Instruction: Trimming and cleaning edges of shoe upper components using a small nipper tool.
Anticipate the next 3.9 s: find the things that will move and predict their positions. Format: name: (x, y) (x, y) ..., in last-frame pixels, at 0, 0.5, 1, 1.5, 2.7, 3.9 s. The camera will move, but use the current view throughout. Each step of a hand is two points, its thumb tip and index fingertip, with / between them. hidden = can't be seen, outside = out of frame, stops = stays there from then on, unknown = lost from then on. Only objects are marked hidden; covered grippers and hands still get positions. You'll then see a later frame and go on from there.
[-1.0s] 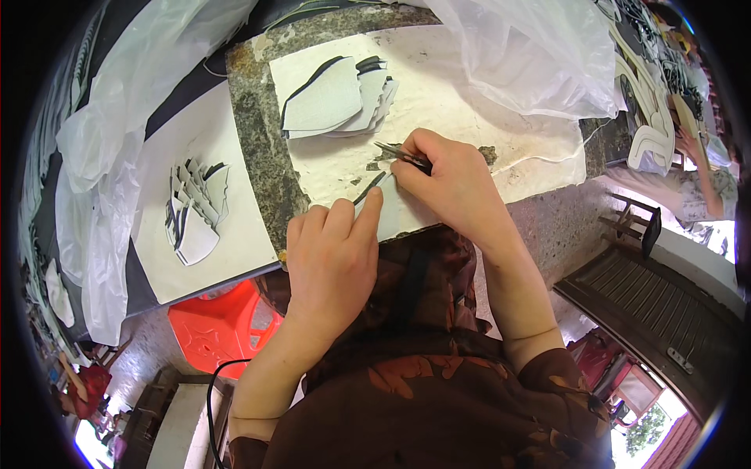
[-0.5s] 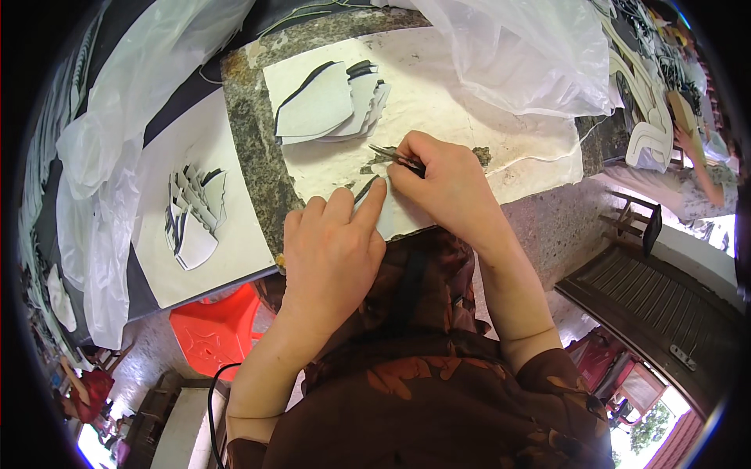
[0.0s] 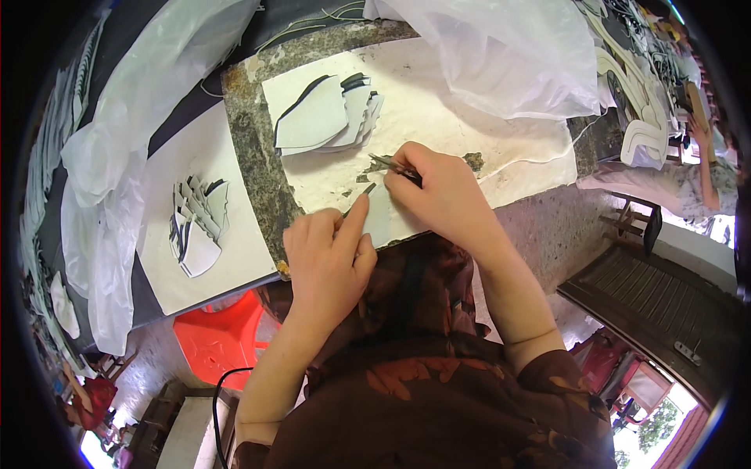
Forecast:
small dark metal nippers: (397, 169) (414, 195) (412, 209) (414, 215) (379, 214) (354, 218)
pale gray shoe upper piece with black edge: (381, 216) (377, 234) (368, 240) (374, 268) (345, 274) (346, 277)
long thin white tape strip: (535, 161) (534, 160) (536, 168) (535, 167) (526, 149) (502, 152)
left hand: (358, 240)/(364, 199) (360, 252)/(345, 218) (359, 255)/(338, 233) (359, 268)/(345, 263) (347, 232)/(355, 218) (338, 241)/(344, 219)
right hand: (395, 175)/(403, 170) (402, 217)/(407, 202) (402, 221)/(406, 211) (398, 240)/(402, 233) (388, 225)/(374, 211) (361, 222)/(359, 234)

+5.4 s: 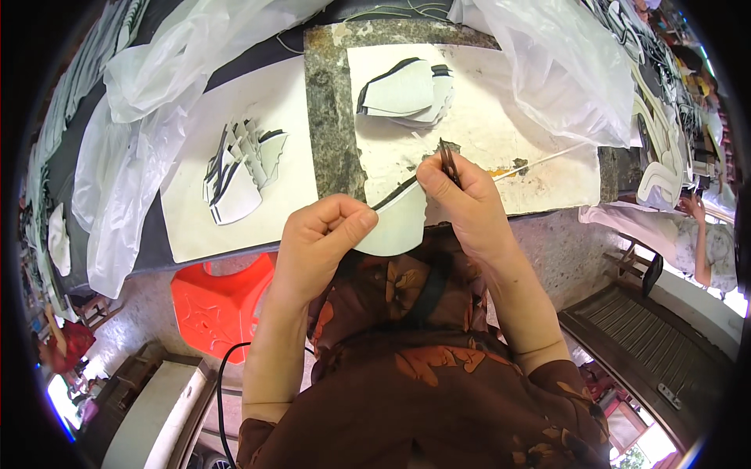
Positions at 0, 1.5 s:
small dark metal nippers: (448, 164) (479, 96)
pale gray shoe upper piece with black edge: (394, 222) (400, 97)
left hand: (367, 217)/(368, 223) (398, 144)/(391, 56)
right hand: (420, 170)/(418, 182) (450, 107)/(451, 88)

